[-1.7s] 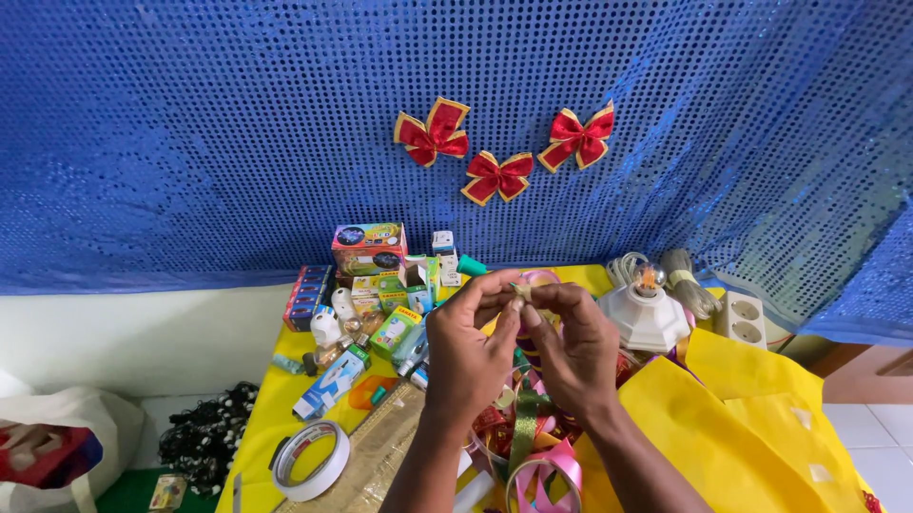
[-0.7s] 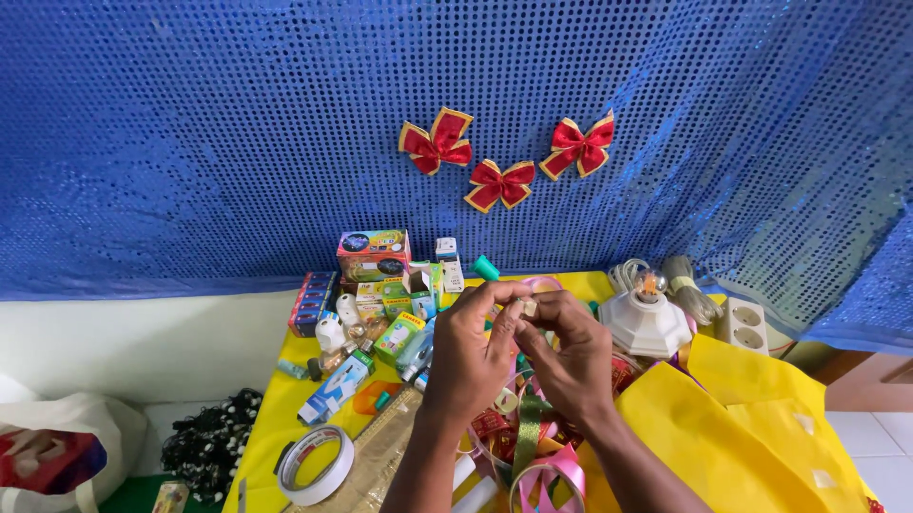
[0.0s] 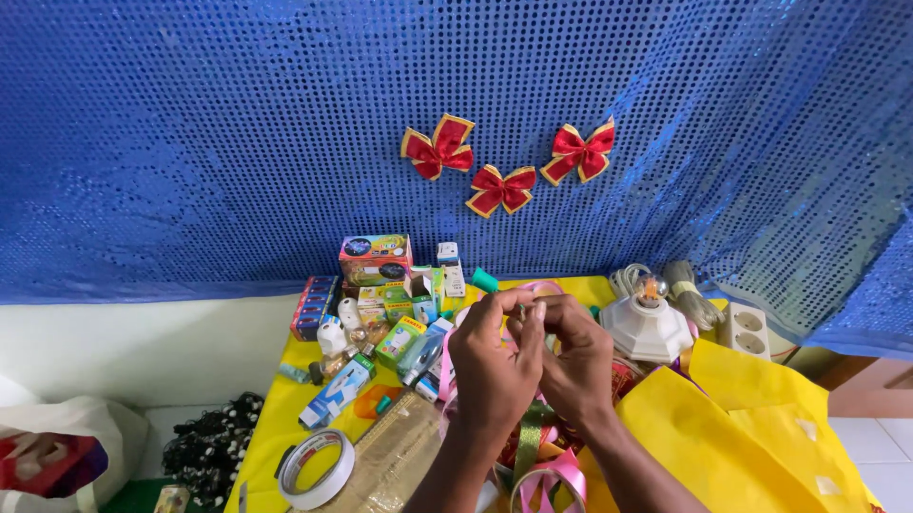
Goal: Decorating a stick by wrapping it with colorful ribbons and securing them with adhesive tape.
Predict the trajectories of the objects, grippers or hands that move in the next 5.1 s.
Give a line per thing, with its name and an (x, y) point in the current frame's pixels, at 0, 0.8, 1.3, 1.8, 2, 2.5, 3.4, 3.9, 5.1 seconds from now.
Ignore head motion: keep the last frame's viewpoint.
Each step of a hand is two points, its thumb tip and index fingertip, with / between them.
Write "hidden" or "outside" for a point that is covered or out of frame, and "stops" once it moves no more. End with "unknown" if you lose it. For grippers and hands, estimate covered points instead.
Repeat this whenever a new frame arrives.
left hand: (535, 309)/(530, 299) (517, 315)/(527, 296) (512, 325)/(525, 300) (505, 324)/(524, 296) (503, 322)/(522, 292) (503, 321)/(515, 300) (519, 315)/(522, 299) (511, 310)/(524, 301) (510, 303)/(501, 315)

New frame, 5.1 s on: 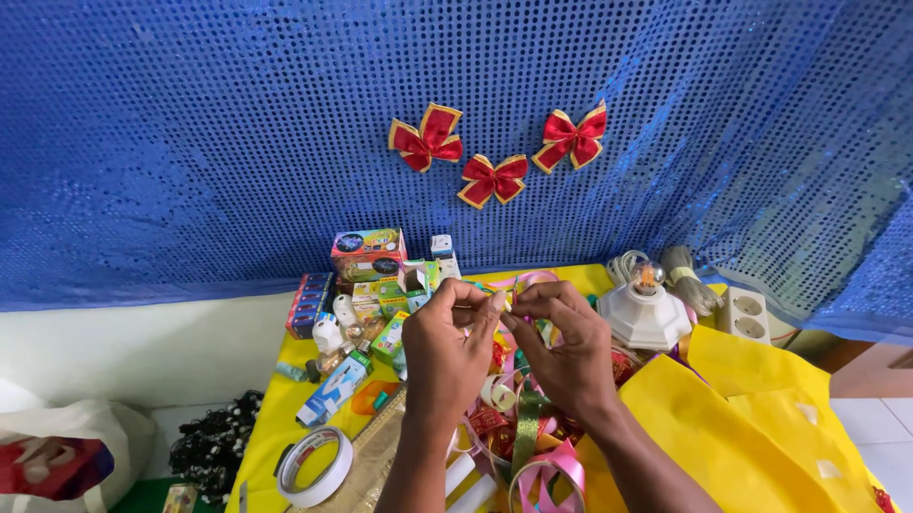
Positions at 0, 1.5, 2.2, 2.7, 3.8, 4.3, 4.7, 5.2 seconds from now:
purple and yellow ribbon-wrapped stick: (534, 356) (538, 351) (540, 355) (540, 356) (554, 379) (551, 376) (550, 370) (544, 369)
left hand: (500, 295)/(491, 307) (517, 298)/(519, 304) (514, 294)/(512, 313) (522, 293)/(519, 312) (510, 292)/(512, 314) (515, 300)/(516, 315) (511, 297)/(522, 305) (518, 304)/(515, 302)
right hand: (508, 313)/(512, 309) (518, 313)/(522, 309) (520, 309)/(524, 310) (522, 308)/(522, 310) (518, 309)/(518, 305) (517, 318)/(519, 310) (523, 317)/(525, 309) (541, 297)/(541, 294)

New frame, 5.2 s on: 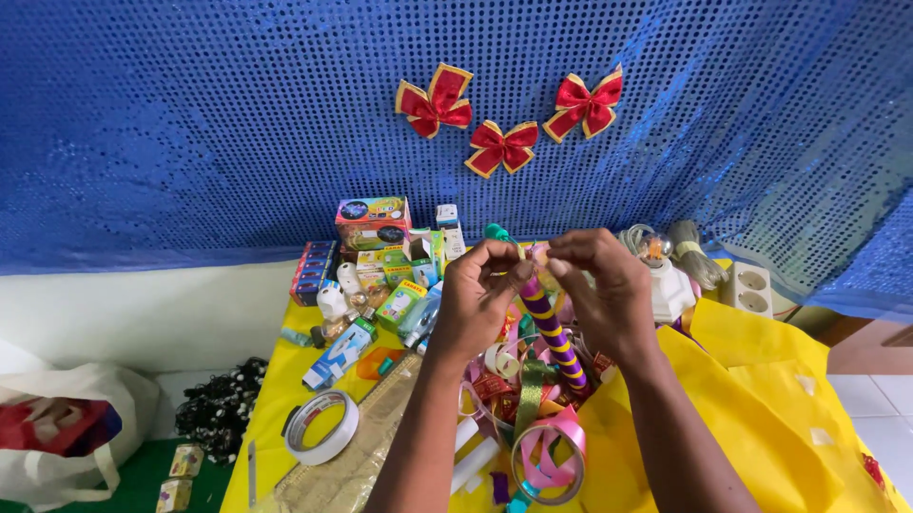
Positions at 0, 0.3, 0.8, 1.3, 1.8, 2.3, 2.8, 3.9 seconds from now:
purple and yellow ribbon-wrapped stick: (553, 331) (553, 336) (550, 337) (553, 344) (558, 338) (571, 331) (581, 334) (599, 321)
yellow tape roll: (548, 463) (548, 463) (548, 463) (548, 463) (548, 463) (548, 463) (548, 463) (560, 335)
left hand: (529, 266)/(526, 265) (535, 266)/(533, 267) (540, 268)/(535, 269) (531, 263)/(534, 265) (530, 263)/(535, 264) (553, 278)/(549, 270) (568, 341)/(563, 333) (565, 368)/(546, 375)
right hand: (552, 259)/(552, 257) (630, 163)/(614, 184) (705, 176)/(689, 190) (530, 290)/(537, 270) (540, 294)/(540, 279) (553, 285)/(548, 271) (562, 283)/(560, 268) (581, 267)/(579, 261)

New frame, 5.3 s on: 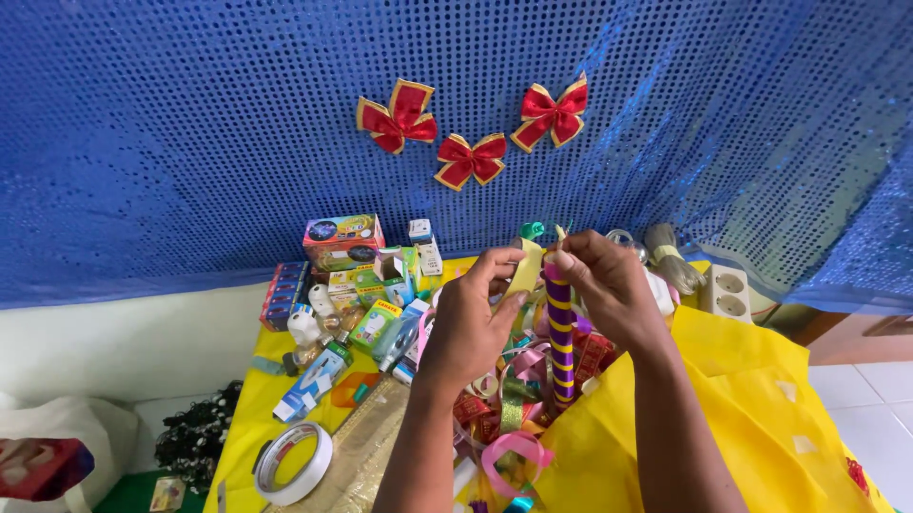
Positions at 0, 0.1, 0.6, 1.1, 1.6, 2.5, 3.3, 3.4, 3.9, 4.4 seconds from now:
yellow tape roll: (519, 274) (519, 276) (522, 275) (513, 266) (507, 268) (501, 262) (508, 271) (509, 272) (518, 284) (520, 282)
left hand: (522, 296)/(524, 253) (523, 296)/(526, 258) (526, 290)/(547, 272) (518, 282)/(526, 269) (515, 280)/(520, 253) (513, 288)/(510, 245) (515, 289)/(516, 251) (516, 291)/(519, 252) (534, 300)/(536, 263) (533, 299)/(536, 263)
right hand: (565, 255)/(554, 259) (566, 256)/(556, 259) (562, 261)/(547, 264) (557, 259)/(539, 272) (556, 256)/(535, 264) (550, 267)/(539, 242) (533, 269)/(525, 242) (535, 278)/(523, 242) (538, 268)/(526, 243) (544, 266)/(519, 244)

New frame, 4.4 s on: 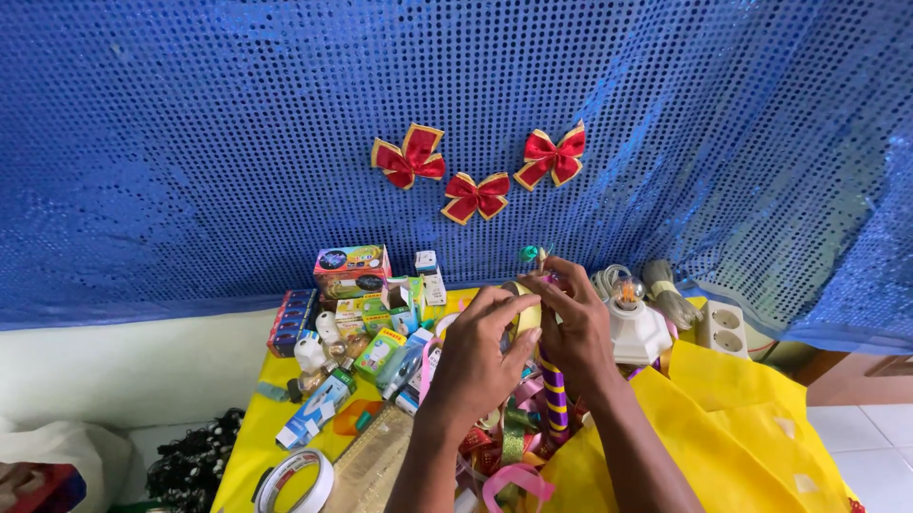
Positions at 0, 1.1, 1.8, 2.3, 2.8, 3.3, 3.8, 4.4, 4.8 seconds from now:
purple and yellow ribbon-wrapped stick: (553, 368) (552, 361) (553, 365) (555, 367) (564, 366) (560, 366) (495, 361) (482, 397) (482, 397)
yellow tape roll: (522, 313) (518, 331) (517, 334) (523, 332) (531, 322) (506, 306) (431, 289) (472, 288) (515, 296)
left hand: (535, 330)/(538, 295) (524, 316)/(522, 325) (527, 328)/(532, 328) (532, 307)/(523, 320) (528, 311)/(525, 317) (516, 310)/(498, 267) (443, 292)/(425, 258) (487, 316)/(476, 259) (538, 329)/(533, 266)
right hand: (546, 299)/(521, 277) (539, 301)/(525, 293) (537, 307)/(518, 295) (540, 300)/(528, 289) (549, 289)/(540, 282) (535, 289)/(532, 276) (470, 340)/(482, 279) (523, 296)/(519, 285) (536, 297)/(547, 290)

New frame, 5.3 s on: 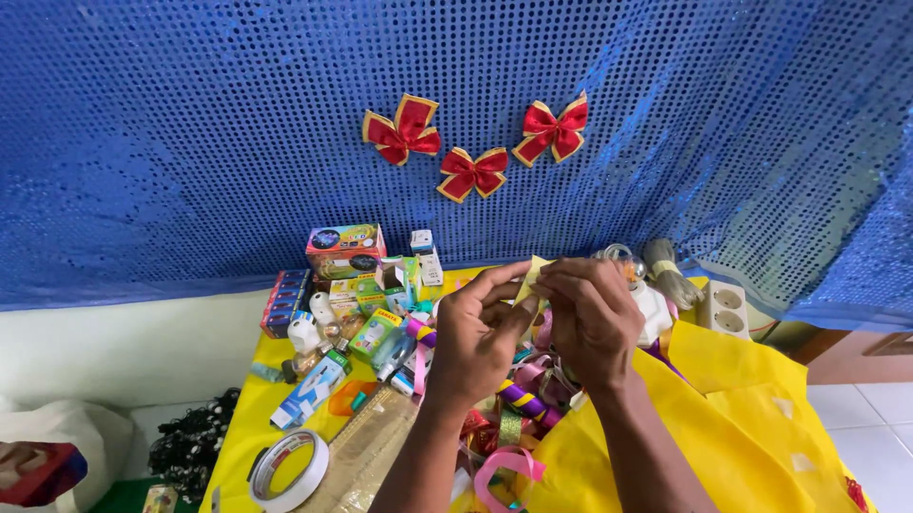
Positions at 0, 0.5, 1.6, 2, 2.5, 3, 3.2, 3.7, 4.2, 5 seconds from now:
yellow tape roll: (529, 289) (513, 255) (500, 243) (496, 255) (549, 243) (584, 209) (571, 239) (555, 369) (559, 402) (543, 407)
thin metal cutter blade: (215, 502) (215, 502) (215, 502) (215, 502) (215, 502) (215, 502) (215, 502) (215, 502) (223, 489) outside
left hand: (532, 308)/(531, 267) (518, 287)/(516, 247) (510, 275)/(503, 241) (504, 288)/(496, 251) (542, 290)/(532, 257) outside outside/(612, 509) (478, 504)/(483, 491) (241, 477)/(212, 468) (501, 510)/(498, 498)
right hand: (546, 275)/(540, 285) (576, 271)/(570, 275) (576, 248)/(559, 265) (689, 192)/(678, 178) (576, 197)/(569, 202) (627, 166)/(616, 171) (607, 198)/(595, 202) (572, 334)/(563, 326) (574, 369)/(562, 358) (571, 390)/(560, 367)

